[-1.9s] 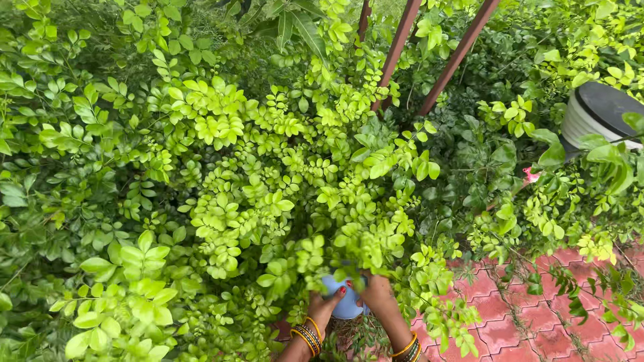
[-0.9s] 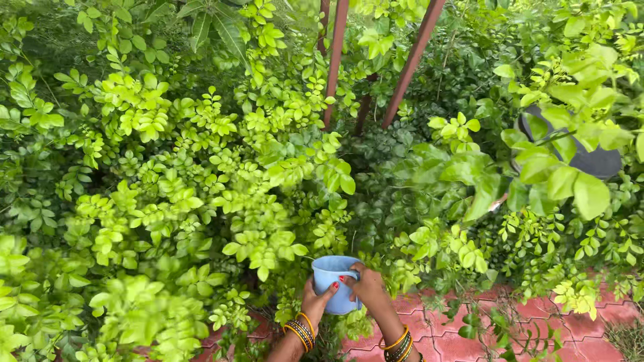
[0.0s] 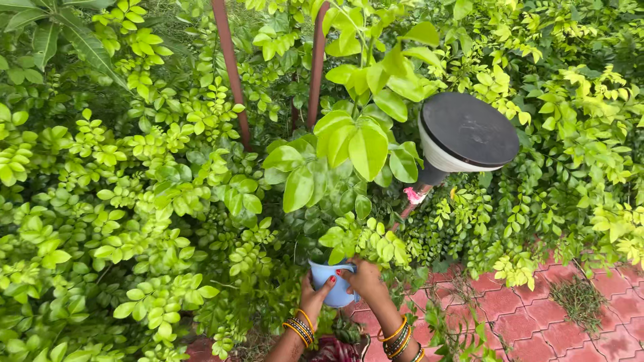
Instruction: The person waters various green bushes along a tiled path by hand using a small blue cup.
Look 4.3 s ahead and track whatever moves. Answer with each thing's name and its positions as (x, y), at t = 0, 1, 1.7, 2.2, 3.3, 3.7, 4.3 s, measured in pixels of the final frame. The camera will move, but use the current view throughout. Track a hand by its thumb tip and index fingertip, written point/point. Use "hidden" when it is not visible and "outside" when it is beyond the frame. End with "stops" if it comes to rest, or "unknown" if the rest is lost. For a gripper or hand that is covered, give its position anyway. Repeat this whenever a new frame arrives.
small blue plastic cup: (334, 284) (320, 285) (360, 273) (405, 247) (408, 227) (398, 231) (380, 240)
left hand: (332, 278)/(317, 268) (318, 290)/(306, 273) (360, 278)/(342, 265) (407, 246)/(384, 240) (409, 226)/(388, 219) (400, 225)/(386, 221) (373, 227)/(353, 212)
right hand: (341, 273)/(346, 265) (326, 284)/(333, 277) (367, 271)/(372, 264) (412, 240)/(418, 237) (417, 219)/(418, 213) (407, 222)/(409, 215) (382, 225)/(383, 215)

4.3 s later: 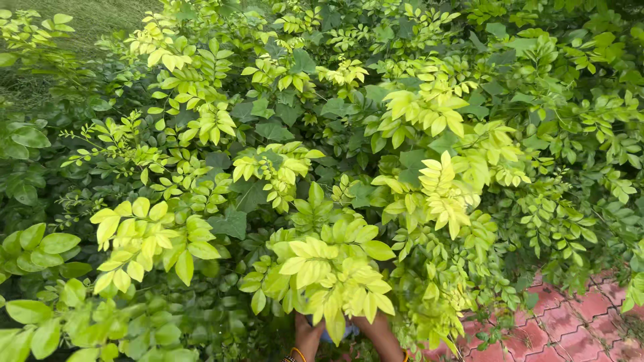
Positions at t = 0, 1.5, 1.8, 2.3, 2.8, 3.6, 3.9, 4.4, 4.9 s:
small blue plastic cup: (337, 329) (352, 257) (346, 260) (343, 253) (349, 253) (365, 242) (365, 244) (367, 250) (378, 248)
left hand: (328, 312)/(308, 291) (350, 258)/(333, 254) (346, 261)/(329, 257) (342, 253)/(331, 245) (348, 254)/(333, 247) (363, 244)/(346, 237) (362, 245)/(351, 237) (365, 249)/(357, 243) (376, 249)/(369, 243)
right hand: (342, 307)/(343, 295) (357, 250)/(361, 242) (352, 253)/(356, 245) (349, 249)/(356, 241) (356, 247)/(362, 242) (370, 239)/(376, 233) (371, 240)/(379, 236) (370, 243)/(379, 240) (380, 241)/(389, 237)

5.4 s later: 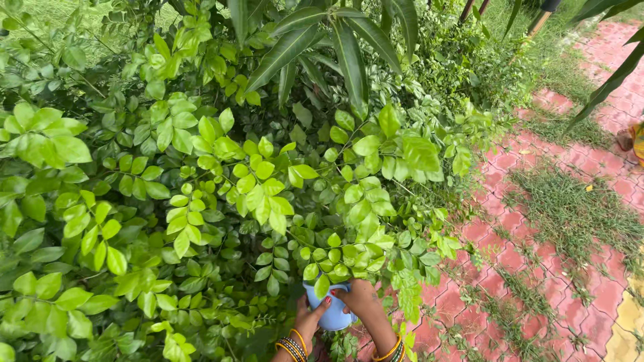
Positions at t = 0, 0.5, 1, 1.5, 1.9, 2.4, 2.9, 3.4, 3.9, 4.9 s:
small blue plastic cup: (330, 304) (325, 291) (316, 292) (321, 260) (310, 247) (307, 251) (290, 260) (291, 259) (272, 250) (284, 239)
left hand: (327, 301)/(313, 293) (322, 292)/(310, 281) (312, 291)/(300, 285) (319, 260)/(302, 252) (308, 264)/(302, 255) (306, 256)/(289, 254) (289, 263)/(273, 260) (290, 262)/(276, 260) (271, 252)/(259, 251) (282, 240)/(269, 237)
right hand: (334, 293)/(336, 288) (328, 283)/(333, 271) (319, 283)/(321, 271) (324, 252)/(327, 242) (323, 253)/(323, 245) (312, 245)/(311, 236) (293, 254)/(293, 244) (295, 251)/(295, 241) (276, 243)/(277, 235) (288, 233)/(291, 224)

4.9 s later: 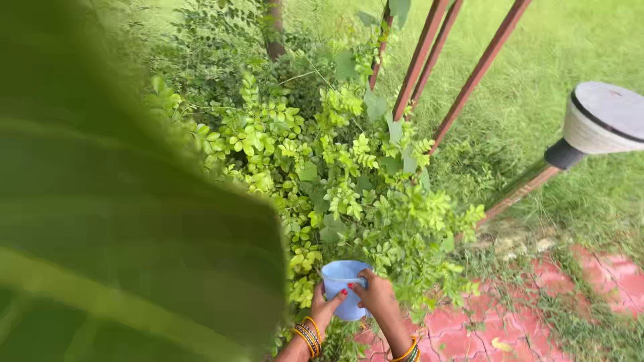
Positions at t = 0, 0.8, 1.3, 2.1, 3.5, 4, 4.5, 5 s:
small blue plastic cup: (346, 290) (364, 275) (353, 244) (345, 234) (316, 239) (309, 245) (295, 247) (273, 233)
left hand: (344, 291)/(332, 279) (363, 277)/(347, 266) (362, 240)/(342, 238) (349, 233)/(326, 242) (329, 234)/(307, 251) (317, 241)/(297, 262) (298, 246)/(282, 263) (276, 233)/(262, 248)
right hand: (353, 286)/(359, 276) (367, 276)/(375, 266) (356, 244)/(358, 230) (349, 231)/(344, 223) (313, 237)/(307, 230) (306, 239)/(302, 235) (292, 240)/(286, 237) (271, 224)/(268, 223)

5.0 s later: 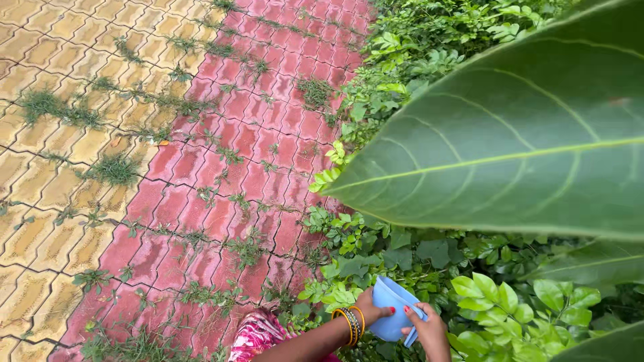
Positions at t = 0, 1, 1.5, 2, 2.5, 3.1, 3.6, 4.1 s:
small blue plastic cup: (395, 309) (374, 295) (376, 297) (373, 299) (366, 299) (371, 309) stops
left hand: (393, 311)/(382, 292) (375, 293)/(369, 273) (375, 296)/(365, 270) (369, 299)/(365, 276) (364, 296)/(363, 276) (369, 305)/(374, 289) (373, 303)/(376, 285) (370, 305)/(370, 286)
right hand: (405, 308)/(409, 306) (390, 293)/(401, 294) (387, 296)/(398, 298) (382, 301)/(391, 301) (377, 299)/(386, 300) (381, 312)/(391, 315) stops

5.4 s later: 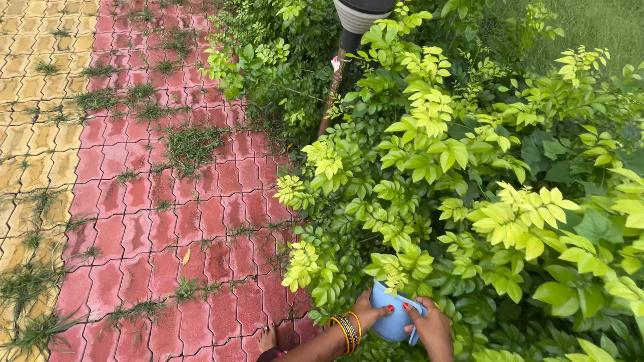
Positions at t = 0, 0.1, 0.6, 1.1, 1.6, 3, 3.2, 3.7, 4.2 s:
small blue plastic cup: (394, 312) (397, 311) (404, 300) (401, 317) (404, 307) (382, 298) (385, 298) (387, 299) (390, 297)
left hand: (393, 308)/(380, 289) (394, 307)/(381, 288) (400, 300)/(388, 283) (397, 313)/(389, 292) (398, 307)/(386, 287) (379, 297)/(368, 283) (382, 296)/(367, 284) (386, 297)/(371, 284) (384, 293)/(371, 277)
right hand: (408, 306)/(415, 301) (410, 305)/(417, 300) (416, 297)/(424, 294) (414, 312)/(420, 307) (415, 304)/(424, 300) (391, 297)/(397, 290) (393, 296)/(401, 290) (393, 292)/(399, 287) (396, 289)/(405, 280)

